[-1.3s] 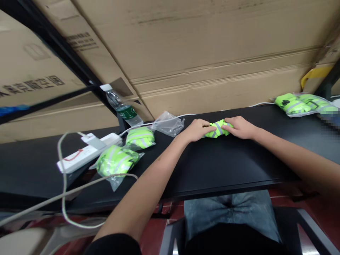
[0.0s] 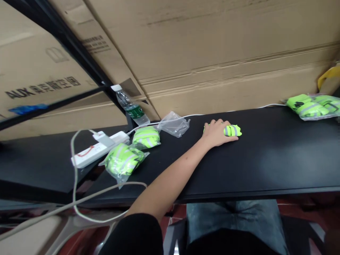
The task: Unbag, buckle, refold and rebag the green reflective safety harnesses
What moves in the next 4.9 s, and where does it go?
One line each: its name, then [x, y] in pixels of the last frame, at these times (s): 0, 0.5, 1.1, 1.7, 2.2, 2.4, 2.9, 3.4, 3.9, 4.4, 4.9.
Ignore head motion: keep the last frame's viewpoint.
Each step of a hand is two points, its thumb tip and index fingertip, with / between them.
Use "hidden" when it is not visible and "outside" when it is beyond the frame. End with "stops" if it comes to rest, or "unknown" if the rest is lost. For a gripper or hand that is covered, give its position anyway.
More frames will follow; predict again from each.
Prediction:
green reflective safety harness: [225, 130] [225, 130] [220, 136] [219, 135] [225, 126] [237, 120] [237, 120] [237, 120] [229, 128] [220, 136] [231, 138]
clear plastic zip bag: [174, 125] [174, 125] [174, 125] [174, 125] [177, 124] [205, 131] [223, 143] [215, 147] [199, 139] [197, 138] [206, 140]
left hand: [238, 139]/[230, 127] [237, 136]/[230, 125] [233, 141]/[232, 126] [215, 150]/[205, 128] [194, 130]/[188, 123] [197, 129]/[197, 136] [233, 173]/[234, 141] [237, 174]/[233, 132] [218, 153]/[215, 122] [220, 152]/[215, 122] [227, 152]/[226, 131]

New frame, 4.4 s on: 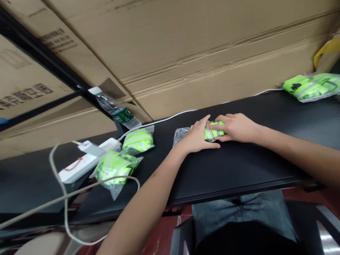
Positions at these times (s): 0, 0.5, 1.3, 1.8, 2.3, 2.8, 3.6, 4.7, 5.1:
green reflective safety harness: [217, 130] [229, 130] [228, 134] [221, 129] [209, 132] [215, 133] [214, 131] [204, 137] [201, 136]
clear plastic zip bag: [193, 134] [202, 136] [202, 139] [200, 135] [200, 139] [202, 141] [200, 141] [200, 137] [200, 136]
left hand: [219, 147]/[211, 115] [226, 145]/[223, 123] [225, 139]/[223, 121] [220, 130]/[217, 131] [217, 130]/[212, 131] [224, 129]/[217, 130] [219, 134]/[216, 131] [222, 143]/[214, 115] [214, 147]/[211, 128]
right hand: [217, 138]/[211, 127] [222, 136]/[221, 119] [223, 129]/[224, 128] [219, 122]/[217, 120] [212, 140]/[207, 112] [221, 130]/[214, 103] [216, 144]/[209, 115] [213, 134]/[215, 133] [213, 143]/[209, 134]

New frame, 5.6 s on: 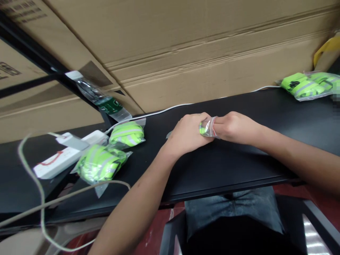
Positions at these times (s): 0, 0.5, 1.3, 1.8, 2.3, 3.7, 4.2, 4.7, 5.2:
green reflective safety harness: [195, 132] [210, 124] [208, 129] [216, 139] [219, 151] [217, 158] [217, 144] [215, 146] [216, 148]
clear plastic zip bag: [195, 131] [212, 122] [208, 128] [215, 136] [221, 147] [217, 153] [216, 141] [214, 143] [215, 144]
left hand: [214, 136]/[213, 127] [229, 134]/[220, 122] [218, 108]/[214, 103] [232, 115]/[221, 109] [241, 127]/[228, 119] [239, 132]/[229, 123] [218, 110]/[216, 110] [224, 115]/[217, 108] [217, 112]/[214, 111]
right hand: [214, 128]/[217, 134] [213, 130]/[217, 112] [227, 112]/[209, 110] [232, 130]/[236, 122] [232, 112]/[229, 112] [227, 127]/[213, 128] [227, 118]/[223, 117] [231, 118]/[221, 118] [226, 111]/[226, 113]

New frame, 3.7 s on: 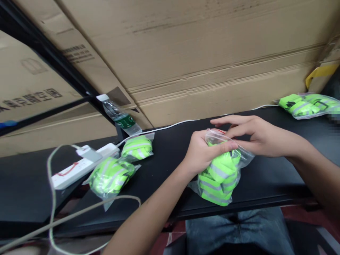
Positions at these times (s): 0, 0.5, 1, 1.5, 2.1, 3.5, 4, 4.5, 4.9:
green reflective safety harness: [220, 174] [220, 161] [219, 162] [219, 164] [214, 160] [223, 161] [226, 162] [227, 164] [220, 141]
clear plastic zip bag: [220, 169] [219, 158] [217, 159] [218, 160] [213, 157] [222, 159] [225, 160] [226, 161] [219, 140]
left hand: [239, 150]/[230, 141] [221, 130]/[219, 129] [225, 135]/[219, 128] [219, 132]/[217, 130] [209, 127]/[210, 128] [211, 131]/[210, 132] [216, 132]/[214, 133] [217, 139]/[215, 135] [224, 142]/[216, 123]
right hand: [228, 145]/[217, 145] [228, 137]/[225, 136] [231, 138]/[223, 137] [227, 131]/[228, 132] [227, 127]/[231, 132] [223, 132]/[227, 133] [226, 132]/[228, 136] [227, 134]/[227, 137] [229, 129]/[226, 131]

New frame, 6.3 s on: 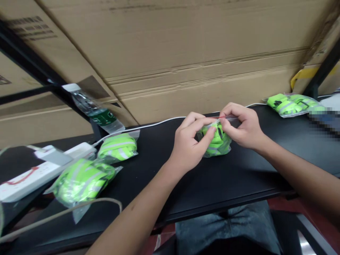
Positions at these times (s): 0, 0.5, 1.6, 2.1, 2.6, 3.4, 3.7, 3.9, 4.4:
left hand: [214, 128]/[218, 122] [210, 125]/[204, 111] [197, 121]/[196, 122] [202, 123]/[203, 122] [204, 122]/[206, 124] [209, 123]/[209, 123] [203, 119]/[206, 121] [203, 120]/[207, 121] [203, 123]/[207, 124]

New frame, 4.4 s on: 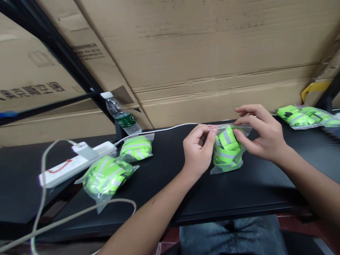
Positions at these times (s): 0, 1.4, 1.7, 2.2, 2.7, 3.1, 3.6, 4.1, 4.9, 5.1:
green reflective safety harness: [228, 149] [229, 152] [227, 153] [229, 155] [227, 156] [227, 158] [227, 158] [229, 157] stops
clear plastic zip bag: [228, 148] [229, 151] [227, 151] [229, 153] [227, 154] [227, 155] [227, 156] [229, 155] stops
left hand: [217, 130]/[219, 132] [220, 133]/[224, 135] [229, 136]/[224, 132] [225, 133]/[230, 132] [222, 134]/[225, 132] [221, 134]/[223, 133] [220, 135]/[222, 131] [224, 135]/[219, 128] [224, 133]/[221, 133] [225, 133]/[223, 134]
right hand: [237, 132]/[235, 129] [230, 143]/[233, 135] [229, 146]/[225, 139] [232, 138]/[228, 139] [231, 137]/[238, 133] [233, 137]/[234, 136] [231, 136]/[231, 138] [233, 135]/[235, 139] stops

